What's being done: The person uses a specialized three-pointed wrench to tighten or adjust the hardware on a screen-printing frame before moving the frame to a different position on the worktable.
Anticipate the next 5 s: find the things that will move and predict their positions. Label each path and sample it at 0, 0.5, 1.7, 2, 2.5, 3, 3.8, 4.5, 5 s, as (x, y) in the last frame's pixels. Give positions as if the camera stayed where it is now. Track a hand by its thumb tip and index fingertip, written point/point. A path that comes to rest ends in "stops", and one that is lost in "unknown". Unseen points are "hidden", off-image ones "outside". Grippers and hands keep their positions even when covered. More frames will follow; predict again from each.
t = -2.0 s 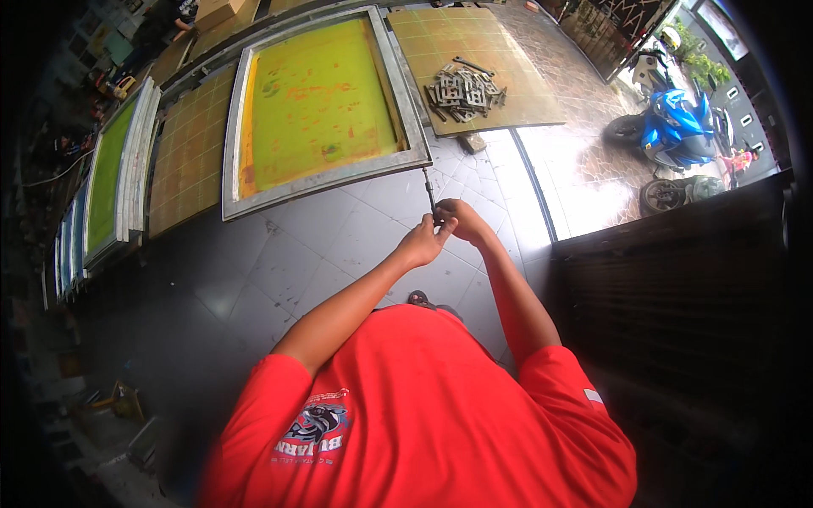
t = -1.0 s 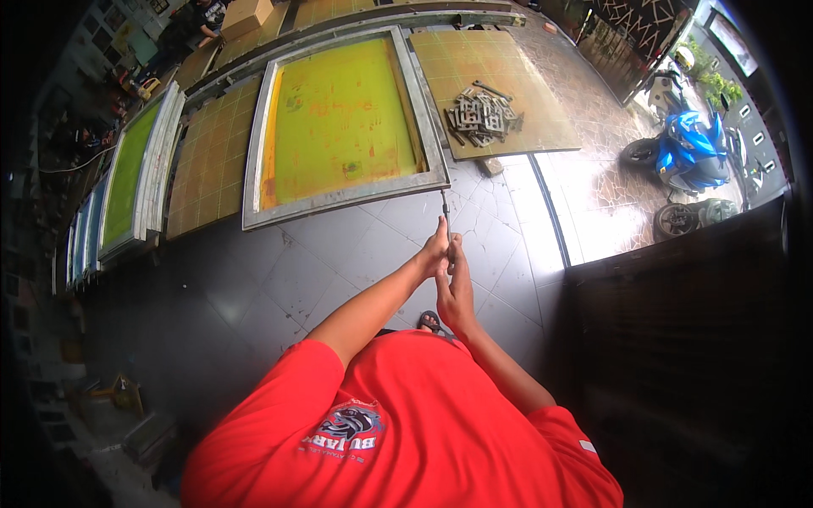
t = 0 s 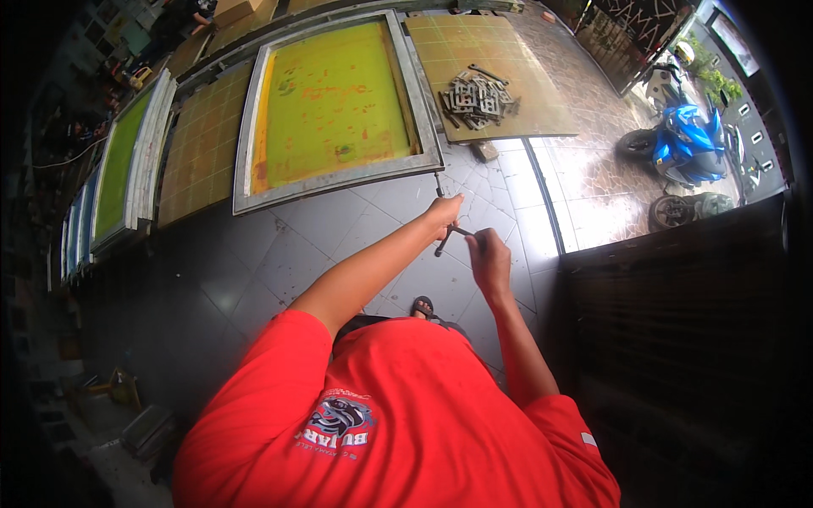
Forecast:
left hand: (460, 194)/(457, 210) (450, 194)/(450, 208) (453, 185)/(452, 201) (451, 186)/(453, 202) (449, 183)/(453, 197) (455, 183)/(454, 196) (447, 180)/(448, 192) (450, 184)/(452, 194) (449, 187)/(454, 197)
right hand: (467, 239)/(476, 236) (429, 249)/(425, 240) (489, 234)/(489, 226) (447, 241)/(453, 224) (453, 238)/(443, 244) (438, 250)/(444, 247) (413, 276)/(410, 255) (443, 232)/(442, 232) (464, 235)/(458, 225)

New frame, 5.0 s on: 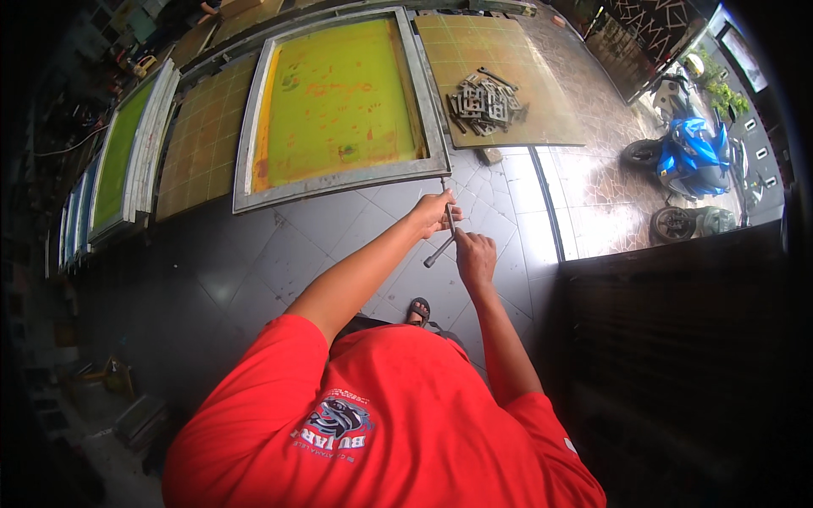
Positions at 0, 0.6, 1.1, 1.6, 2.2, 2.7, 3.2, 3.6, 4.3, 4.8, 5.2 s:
right hand: (464, 242)/(458, 232) (467, 243)/(435, 252) (458, 241)/(463, 226) (458, 230)/(449, 230) (480, 254)/(487, 251) (451, 240)/(447, 234) (457, 274)/(461, 282) (437, 113)/(412, 112) (440, 240)/(437, 242) (476, 259)/(483, 249) (460, 237)/(449, 239)

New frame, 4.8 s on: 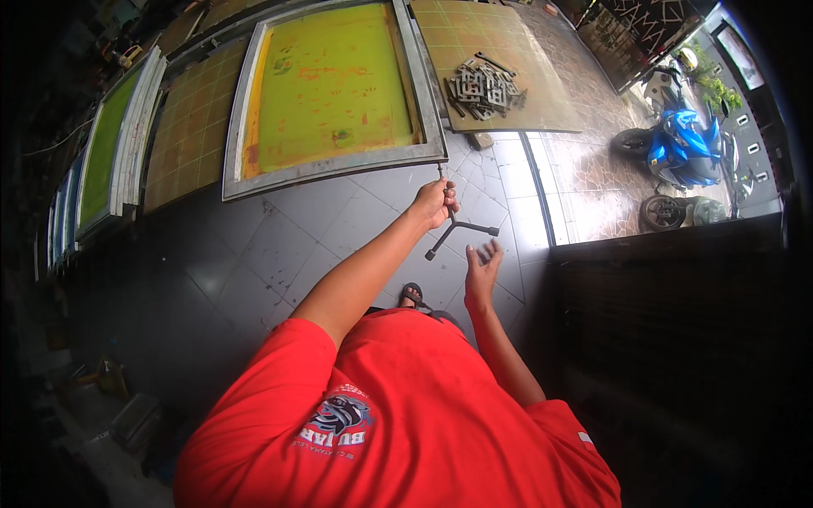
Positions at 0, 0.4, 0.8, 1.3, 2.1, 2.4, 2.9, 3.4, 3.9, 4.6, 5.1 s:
three-pointed Y socket wrench: (455, 224) (456, 221) (453, 222) (442, 221) (453, 222) (453, 222) (446, 220) (446, 222) (449, 223) (446, 222) (432, 235)
left hand: (443, 177)/(452, 184) (443, 178)/(452, 186) (444, 177)/(451, 186) (442, 177)/(451, 188) (449, 182)/(452, 191) (453, 183)/(456, 192) (451, 185)/(452, 194) (450, 179)/(451, 191) (447, 178)/(449, 190) (439, 176)/(445, 184) (445, 195)/(445, 205)
right hand: (475, 244)/(482, 233) (459, 222)/(447, 224) (447, 240)/(453, 234) (444, 222)/(434, 227) (455, 230)/(455, 225) (458, 242)/(438, 251) (455, 225)/(437, 229) (473, 248)/(454, 252) (432, 231)/(436, 232) (455, 175)/(447, 180) (442, 178)/(440, 182)

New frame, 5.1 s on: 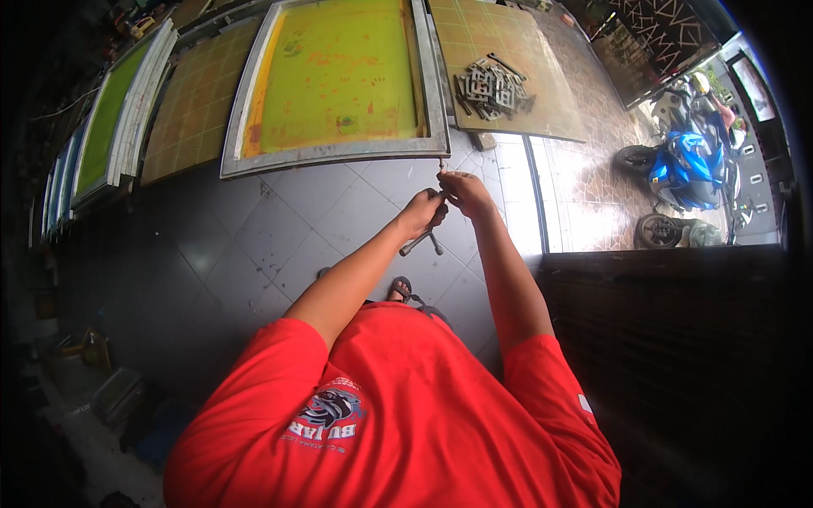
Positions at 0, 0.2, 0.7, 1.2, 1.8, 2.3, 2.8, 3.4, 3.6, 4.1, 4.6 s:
three-pointed Y socket wrench: (428, 230) (407, 241) (271, 317) (287, 361) (259, 343) (237, 337) hidden hidden hidden hidden hidden
long metal bolt: (442, 166) (442, 167) (440, 165) (441, 165) (445, 169) (453, 170) (457, 172) (456, 171) (456, 171) (456, 172) (481, 193)
left hand: (444, 191)/(444, 201) (427, 212)/(422, 219) (285, 286)/(281, 293) (285, 326)/(284, 335) (262, 308)/(261, 317) (242, 300)/(242, 305) (234, 312)/(235, 319) (226, 295)/(225, 303) stops
right hand: (443, 174)/(440, 178) (444, 172)/(439, 178) (440, 175)/(435, 181) (441, 179)/(436, 186) (445, 181)/(441, 185) (451, 186)/(446, 185) (455, 179)/(453, 181) (453, 181)/(452, 183) (455, 180)/(455, 184) (455, 180)/(457, 183) (477, 202)/(475, 202)

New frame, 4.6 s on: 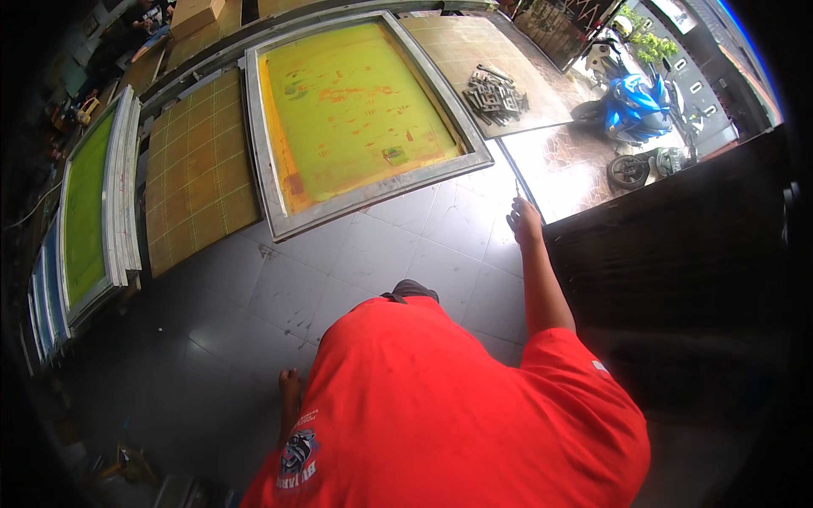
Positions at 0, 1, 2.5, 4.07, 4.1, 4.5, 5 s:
three-pointed Y socket wrench: hidden (357, 319) (503, 75) hidden hidden hidden hidden
aluminium screen frame with yellow-green, orange-stained mesh: (354, 110) (354, 110) (354, 110) (150, 167) (140, 173) (81, 219) (93, 220)
long metal bolt: (517, 189) (506, 84) hidden hidden hidden hidden hidden
left hand: (295, 367)/(295, 373) (326, 292)/(334, 298) (381, 364)/(383, 369) (93, 281)/(105, 292) (89, 286)/(100, 296) (63, 321)/(71, 334) (65, 296)/(71, 301)
right hand: (517, 198)/(513, 198) (503, 86)/(505, 81) (506, 78)/(510, 76) (274, 132)/(276, 140) (257, 136)/(260, 144) (137, 205)/(148, 209) (119, 228)/(132, 230)

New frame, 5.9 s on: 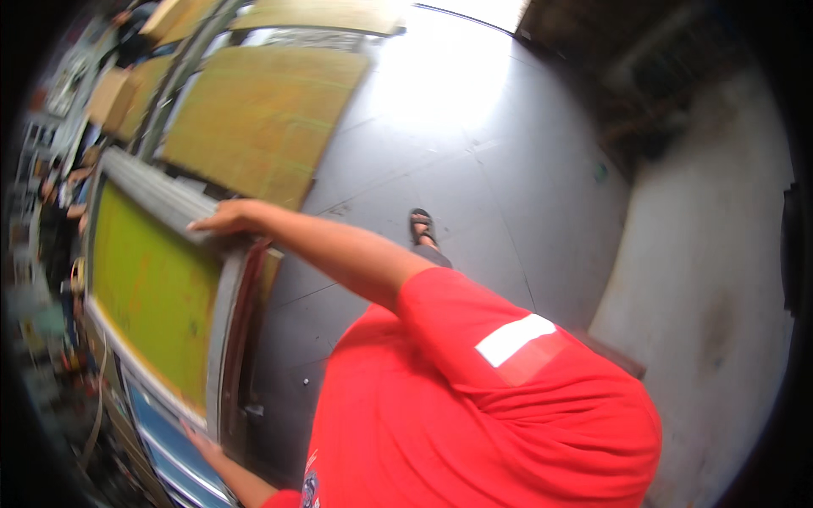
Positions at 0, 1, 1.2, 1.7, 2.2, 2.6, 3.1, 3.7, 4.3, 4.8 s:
aluminium screen frame with yellow-green, orange-stained mesh: (155, 290) (169, 281) (168, 275) (209, 201) (273, 96) (290, 98) (272, 94) (272, 90) (269, 93) (244, 100)
left hand: (181, 424)/(190, 412) (182, 415)/(189, 400) (193, 420)/(197, 404) (236, 385)/(241, 367) (294, 236)/(300, 228) (304, 222)/(308, 217) (280, 219)/(289, 211) (272, 220)/(283, 212) (273, 222)/(264, 240) (190, 399)/(196, 413)
right hand: (191, 237)/(224, 222) (188, 206)/(200, 215) (202, 199)/(215, 206) (344, 67)/(343, 80) (423, 7)/(422, 17) (413, 20)/(410, 30) (383, 17)/(378, 28) (376, 8)/(374, 19) (370, 4)/(365, 4) (188, 182)/(197, 182)

